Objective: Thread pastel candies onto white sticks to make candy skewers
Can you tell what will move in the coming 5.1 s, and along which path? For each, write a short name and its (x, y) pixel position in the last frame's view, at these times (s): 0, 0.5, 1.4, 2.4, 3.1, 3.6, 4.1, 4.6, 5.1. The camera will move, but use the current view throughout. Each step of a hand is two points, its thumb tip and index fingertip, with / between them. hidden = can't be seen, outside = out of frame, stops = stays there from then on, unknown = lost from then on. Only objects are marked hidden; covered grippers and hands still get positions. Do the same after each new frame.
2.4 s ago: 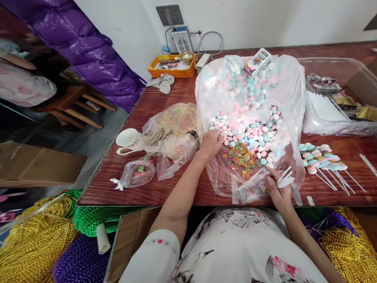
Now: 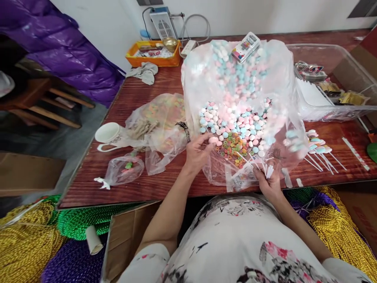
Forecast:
bunch of white sticks: (268, 171) (253, 184) (253, 179) (276, 165) (252, 176) (249, 177) (261, 170) (267, 171) (265, 171)
white stick: (245, 160) (233, 172) (234, 171) (255, 157) (233, 168) (232, 167) (243, 167) (243, 161) (242, 161)
pale pink marshmallow: (213, 140) (217, 162) (223, 159) (257, 160) (239, 172) (236, 171) (244, 168) stops
yellow candy ring: hidden hidden hidden hidden (223, 158) (227, 162) (241, 164) (246, 164) (244, 164)
left hand: (215, 144)/(216, 138) (220, 168)/(214, 157) (223, 164)/(223, 157) (236, 165)/(240, 165) (224, 161)/(223, 156) (228, 166)/(228, 161) (233, 167)/(238, 160) (222, 145)/(222, 144) (218, 144)/(221, 144)
right hand: (254, 170)/(250, 170) (247, 185)/(239, 181) (241, 181)/(235, 183) (261, 167)/(257, 168) (246, 179)/(244, 184) (243, 179)/(243, 186) (247, 174)/(247, 181) (252, 174)/(251, 181) (250, 174)/(251, 181)

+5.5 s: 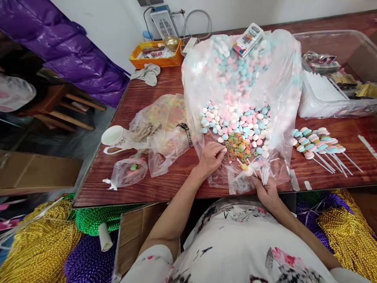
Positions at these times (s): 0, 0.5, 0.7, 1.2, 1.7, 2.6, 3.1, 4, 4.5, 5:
bunch of white sticks: (265, 175) (254, 180) (253, 181) (250, 186) (246, 183) (246, 184) (251, 186) (249, 187) (253, 181) (262, 170)
white stick: (242, 164) (234, 170) (233, 169) (228, 172) (230, 172) (230, 172) (232, 175) (238, 178) (244, 175) (247, 164)
pale pink marshmallow: (248, 170) (241, 175) (241, 174) (238, 179) (238, 177) (237, 177) (238, 179) (238, 180) (245, 177) (251, 167)
yellow candy ring: (244, 167) (237, 171) (236, 170) (232, 176) (232, 175) (232, 174) (232, 175) (233, 175) (242, 175) (248, 165)
pink marshmallow: (221, 153) (221, 163) (222, 166) (214, 164) (219, 167) (220, 165) (223, 168) (230, 172) (239, 172) (245, 161)
left hand: (226, 151)/(227, 150) (218, 163)/(217, 160) (219, 169)/(221, 165) (212, 165)/(211, 159) (219, 171)/(216, 163) (221, 170)/(220, 160) (224, 174)/(227, 164) (231, 179)/(236, 169) (240, 175)/(245, 170) (221, 155)/(224, 155)
right hand: (252, 178)/(250, 182) (248, 183)/(243, 183) (248, 183)/(243, 183) (250, 188)/(240, 184) (249, 187)/(241, 186) (249, 188)/(240, 187) (245, 189)/(241, 193) (244, 190)/(239, 193) (248, 182)/(242, 182) (254, 173)/(252, 178)

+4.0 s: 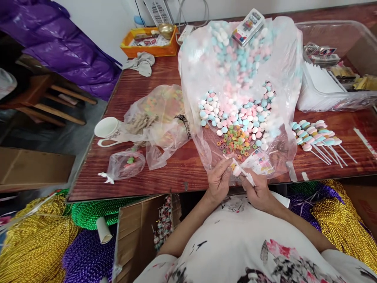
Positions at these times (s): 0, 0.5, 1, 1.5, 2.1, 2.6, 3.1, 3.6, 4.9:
bunch of white sticks: (249, 178) (253, 173) (262, 162) (247, 174) (246, 171) (250, 173) (257, 165) (263, 158) (254, 174)
white stick: (238, 169) (243, 167) (247, 156) (230, 162) (232, 163) (238, 163) (242, 157) (245, 152) (234, 164)
pale pink marshmallow: (237, 171) (244, 168) (250, 159) (237, 166) (236, 165) (242, 164) (245, 159) (247, 155) (240, 168)
yellow candy ring: (233, 167) (242, 167) (248, 157) (233, 165) (233, 164) (239, 163) (242, 158) (245, 153) (236, 166)
pink marshmallow: (230, 164) (239, 164) (245, 154) (229, 161) (230, 160) (236, 160) (239, 155) (243, 149) (232, 163)
orange candy ring: hidden hidden hidden (220, 153) (224, 156) (232, 157) (236, 151) (240, 146) (226, 159)
left hand: (232, 170)/(236, 161) (240, 166)/(245, 162) (221, 148)/(223, 148) (219, 154)/(217, 149) (222, 158)/(214, 143) (229, 159)/(224, 143) (219, 134)/(221, 134) (218, 125)/(223, 126) (221, 158)/(215, 149)
right hand: (243, 180)/(239, 184) (248, 173)/(242, 174) (253, 165)/(251, 170) (249, 175)/(237, 169) (243, 172)/(235, 169) (249, 172)/(242, 168) unknown

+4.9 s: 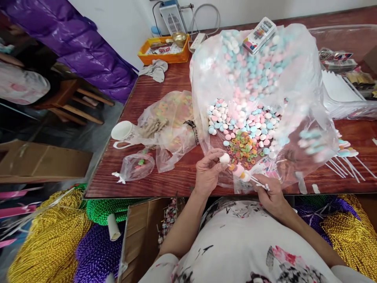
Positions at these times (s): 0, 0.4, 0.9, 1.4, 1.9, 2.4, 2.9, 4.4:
bunch of white sticks: (261, 184) (259, 185) (260, 184) (256, 180) (261, 174) (263, 176) (256, 176) (376, 193)
pale pink marshmallow: (246, 176) (247, 176) (243, 176) (240, 171) (241, 169) (243, 169) (243, 169) hidden
yellow candy ring: (243, 175) (243, 174) (239, 174) (236, 169) (238, 167) (240, 167) (240, 167) hidden
pink marshmallow: (239, 171) (239, 171) (235, 170) (233, 165) (235, 164) (237, 164) (238, 164) hidden
white marshmallow: (224, 159) (226, 160) (225, 161) (226, 156) (226, 157) (231, 159) (235, 158) hidden
left hand: (228, 166)/(222, 156) (231, 167)/(222, 157) (229, 166)/(224, 162) (226, 162)/(227, 160) (225, 163)/(220, 149) (231, 167)/(233, 156) (232, 163)/(235, 153) (217, 139)/(220, 136)
right hand: (257, 183)/(247, 179) (259, 186)/(248, 179) (253, 184)/(244, 181) (246, 179)/(237, 178) (247, 175)/(241, 177) (250, 176)/(244, 178) (249, 175)/(242, 178) (372, 175)/(351, 171)

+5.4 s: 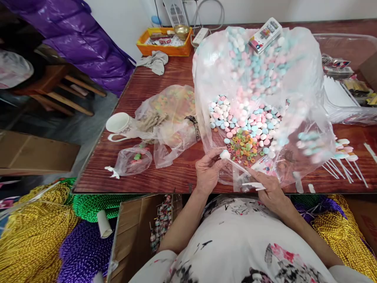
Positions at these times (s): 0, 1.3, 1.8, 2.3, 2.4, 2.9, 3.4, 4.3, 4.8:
bunch of white sticks: (255, 186) (258, 181) (272, 177) (302, 166) (294, 169) (284, 173) (278, 172) (278, 175) (279, 175)
white stick: (239, 167) (246, 169) (264, 163) (281, 157) (277, 159) (269, 161) (262, 158) stops
blue and white marshmallow: (225, 156) (240, 157) (264, 166) (282, 154) (276, 156) (269, 160) (263, 160) (264, 162) (265, 163)
left hand: (227, 160)/(222, 151) (238, 163)/(242, 152) (255, 172)/(266, 161) (255, 161)/(253, 162) (254, 161)/(254, 162) (252, 162)/(254, 160) (253, 162)/(252, 160) (248, 168)/(255, 172) (241, 170)/(249, 171)
right hand: (259, 183)/(245, 168) (252, 180)/(243, 177) (257, 178)/(253, 184) (282, 167)/(277, 172) (280, 169)/(275, 174) (272, 173)/(266, 169) (268, 173)/(262, 173) (269, 175)/(264, 171) (270, 177)/(265, 176)

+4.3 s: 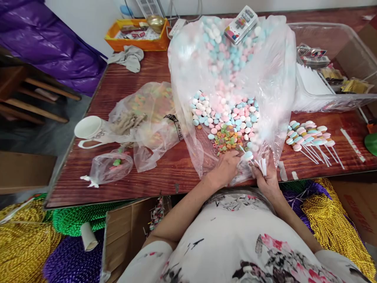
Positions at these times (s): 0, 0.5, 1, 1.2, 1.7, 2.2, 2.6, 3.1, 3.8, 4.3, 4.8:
bunch of white sticks: (262, 167) (263, 167) (239, 177) (237, 176) (247, 173) (242, 170) (241, 170) (238, 170) (247, 169) (259, 156) (256, 155)
white stick: (246, 154) (246, 154) (221, 163) (221, 163) (219, 161) (219, 162) (223, 166) (220, 166) (225, 161) (241, 145) (240, 145)
blue and white marshmallow: (248, 156) (249, 157) (225, 165) (225, 165) (224, 163) (221, 164) (221, 163) (218, 162) (232, 168) (247, 152) (245, 151)
yellow-green candy ring: hidden hidden (213, 156) (213, 157) (211, 153) (210, 153) (215, 158) (211, 156) (234, 152) (244, 150) (243, 149)
left hand: (234, 164)/(241, 166) (227, 166)/(235, 166) (213, 160)/(211, 156) (214, 161)/(213, 158) (213, 157)/(209, 155) (210, 156)/(204, 155) (213, 160)/(215, 162) (209, 156)/(196, 141) (229, 168)/(226, 154) (211, 140)/(214, 139) (212, 140)/(213, 142)
right hand: (254, 168)/(248, 164) (255, 170)/(250, 169) (239, 178)/(229, 177) (238, 179)/(228, 175) (232, 175)/(231, 184) (229, 175)/(231, 187) (227, 175)/(229, 187) (225, 174)/(227, 185) (232, 172)/(233, 182) (247, 158)/(246, 164) (245, 159)/(247, 169)

